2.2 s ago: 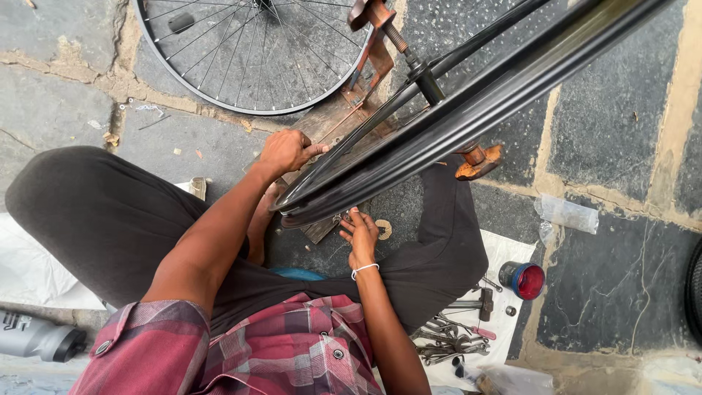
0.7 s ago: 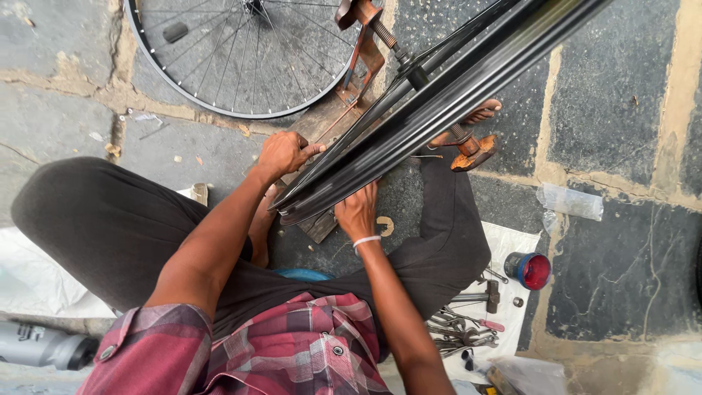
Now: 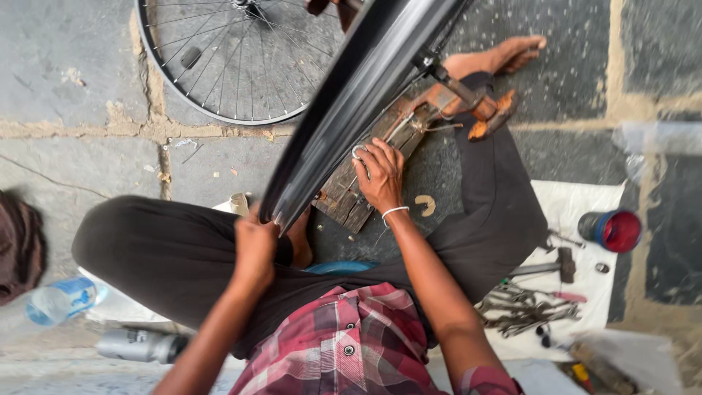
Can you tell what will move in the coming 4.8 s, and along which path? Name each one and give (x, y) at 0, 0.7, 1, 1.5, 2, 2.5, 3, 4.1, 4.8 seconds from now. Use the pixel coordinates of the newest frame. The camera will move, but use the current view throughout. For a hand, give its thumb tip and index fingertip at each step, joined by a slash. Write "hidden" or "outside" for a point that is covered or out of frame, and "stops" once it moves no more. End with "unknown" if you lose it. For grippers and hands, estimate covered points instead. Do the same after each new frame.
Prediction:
black-rimmed bicycle wheel: (384, 60) (383, 62) (395, 58) (418, 64) (390, 58) (399, 49) (407, 32) (436, 51) (374, 66)
small round metal spoke key: (359, 151) (360, 151) (359, 155) (361, 155) (358, 152) (349, 160) hidden (447, 90) (355, 155)
left hand: (278, 203)/(285, 198) (314, 207)/(310, 205) (300, 216)/(287, 205) (368, 166)/(316, 110) (314, 209)/(312, 197) (293, 232)/(267, 207) (319, 203)/(264, 135) (365, 179)/(339, 102) (295, 205)/(296, 197)
right hand: (358, 160)/(360, 150) (358, 160)/(359, 152) (358, 161)/(359, 152) (357, 162)/(359, 154) (356, 160)/(357, 152) (346, 172)/(348, 161) (314, 178)/(299, 128) (438, 124)/(447, 105) (355, 164)/(358, 156)

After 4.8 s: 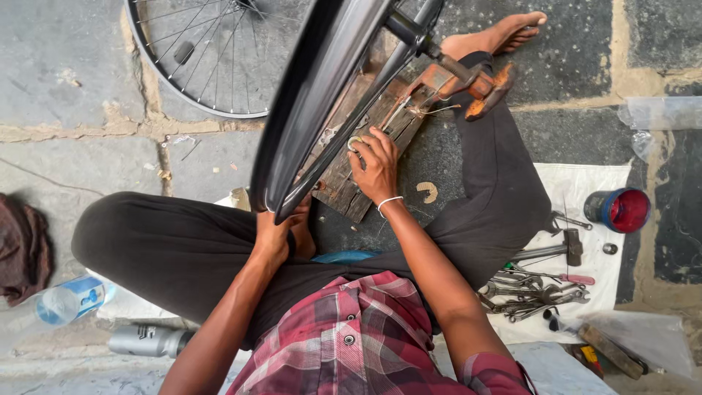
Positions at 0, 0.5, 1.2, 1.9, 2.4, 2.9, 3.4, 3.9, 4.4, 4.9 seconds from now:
black-rimmed bicycle wheel: (367, 49) (366, 49) (373, 42) (381, 45) (372, 46) (376, 35) (386, 12) (395, 12) (391, 28) (397, 18)
left hand: (295, 197)/(295, 188) (313, 196)/(308, 184) (311, 190)/(304, 182) (298, 187)/(275, 166) (314, 195)/(313, 186) (298, 208)/(269, 172) (310, 191)/(235, 101) (317, 195)/(261, 123) (316, 190)/(261, 117) (320, 181)/(277, 127)
right hand: (355, 153)/(357, 145) (352, 154)/(355, 146) (353, 154)/(355, 145) (354, 153)/(356, 145) (354, 154)/(355, 146) (305, 201)/(296, 184) (325, 140)/(323, 95) (305, 142)/(287, 107) (305, 164)/(278, 97) (287, 168)/(307, 101)

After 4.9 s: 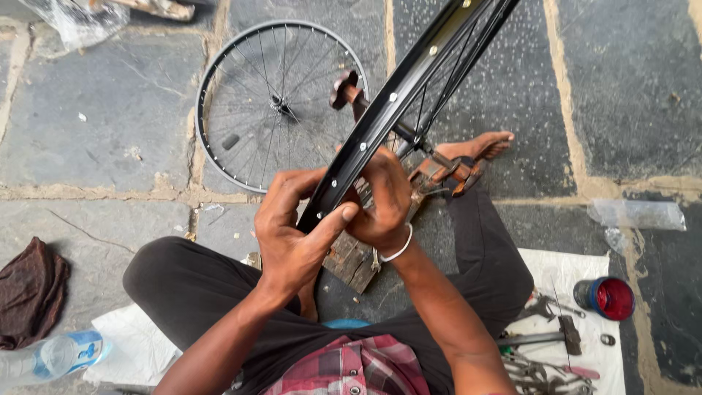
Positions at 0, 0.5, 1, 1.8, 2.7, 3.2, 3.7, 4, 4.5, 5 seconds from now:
black-rimmed bicycle wheel: (400, 121) (397, 118) (400, 126) (402, 125) (395, 120) (396, 151) (436, 147) (454, 142) stops
small round metal spoke key: hidden hidden hidden hidden hidden (411, 219) (415, 258) (414, 260) (419, 260) (422, 260)
left hand: (350, 209)/(328, 174) (352, 209)/(321, 160) (355, 220)/(331, 174) (363, 214)/(336, 165) (391, 148)/(364, 81) (263, 207)/(291, 215) (360, 212)/(350, 220) (374, 214)/(354, 226) stops
right hand: (335, 191)/(350, 157) (352, 174)/(352, 159) (346, 199)/(332, 160) (332, 176)/(354, 165) (395, 147)/(393, 134) (405, 246)/(405, 245) (416, 256)/(415, 259) (415, 256)/(414, 260) (417, 258)/(417, 260) (420, 257)/(422, 259)

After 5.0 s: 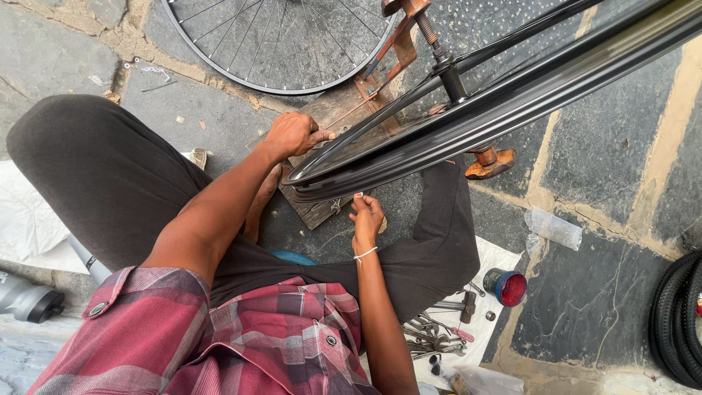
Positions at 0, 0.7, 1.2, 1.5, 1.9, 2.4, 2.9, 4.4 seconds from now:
black-rimmed bicycle wheel: (456, 93) (457, 98) (458, 97) (457, 98) (456, 98) (459, 98) (460, 103) (480, 112)
small round metal spoke key: (358, 197) (335, 206) (307, 217) (306, 214) (301, 210) (329, 237) (320, 229) (366, 191)
left hand: (336, 136)/(306, 143) (337, 140)/(307, 146) (337, 141)/(308, 147) (337, 141)/(307, 146) (336, 139)/(307, 144) (333, 139)/(303, 145) (332, 136)/(302, 144) (336, 127)/(328, 72)
right hand: (358, 195)/(357, 197) (318, 201)/(326, 187) (289, 211)/(305, 204) (289, 198)/(301, 194) (292, 192)/(302, 188) (303, 217)/(325, 233) (299, 208)/(324, 234) (348, 194)/(373, 179)

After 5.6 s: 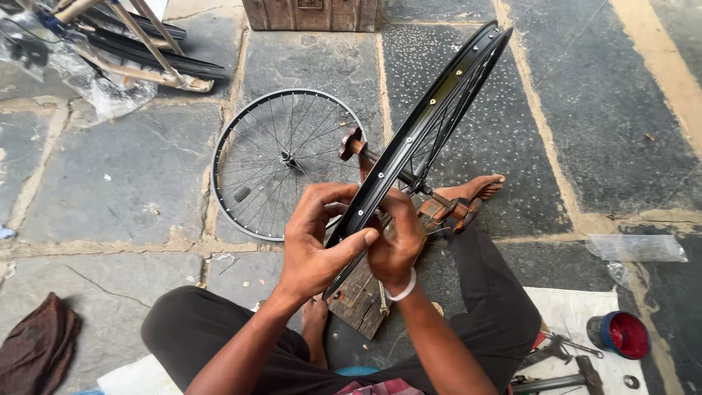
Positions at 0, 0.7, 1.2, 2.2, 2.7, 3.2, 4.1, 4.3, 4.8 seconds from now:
black-rimmed bicycle wheel: (411, 159) (407, 163) (403, 167) (355, 193) (355, 192) (357, 193) (380, 192) (391, 193) (370, 192)
small round metal spoke key: hidden hidden (431, 202) (350, 275) stops
left hand: (371, 232)/(354, 188) (372, 227)/(361, 193) (353, 234)/(354, 203) (296, 298)/(298, 302) (297, 305)/(300, 305) (320, 310)/(304, 289) (303, 280)/(283, 258) (345, 242)/(316, 197) (319, 288)/(307, 272)
right hand: (365, 213)/(375, 195) (356, 210)/(373, 195) (428, 221)/(429, 211) (347, 281)/(350, 276) stops

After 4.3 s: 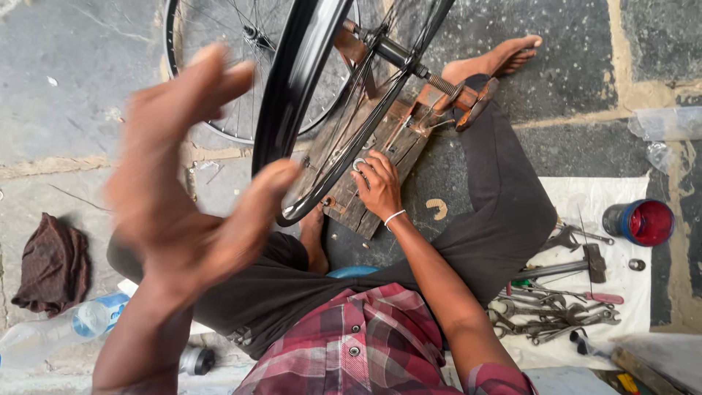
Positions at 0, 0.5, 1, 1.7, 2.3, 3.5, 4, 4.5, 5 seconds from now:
black-rimmed bicycle wheel: (362, 55) (361, 52) (358, 56) (383, 30) (374, 24) (389, 39) (371, 58) (367, 64) (369, 65)
small round metal spoke key: (359, 165) (359, 161) (356, 159) hidden hidden (393, 157) (367, 156) stops
left hand: (289, 153)/(203, 78) (299, 195)/(281, 178) (309, 203)/(296, 190) (323, 185)/(285, 132) (321, 163)/(280, 106) (248, 168)/(274, 168) (293, 194)/(301, 195) (296, 188)/(302, 196) (333, 206)/(313, 179)
right hand: (354, 171)/(360, 165) (352, 168)/(357, 161) (352, 169)/(357, 161) (317, 160)/(317, 114) (299, 129)/(331, 96) (391, 165)/(395, 156) (365, 166)/(367, 157) stops

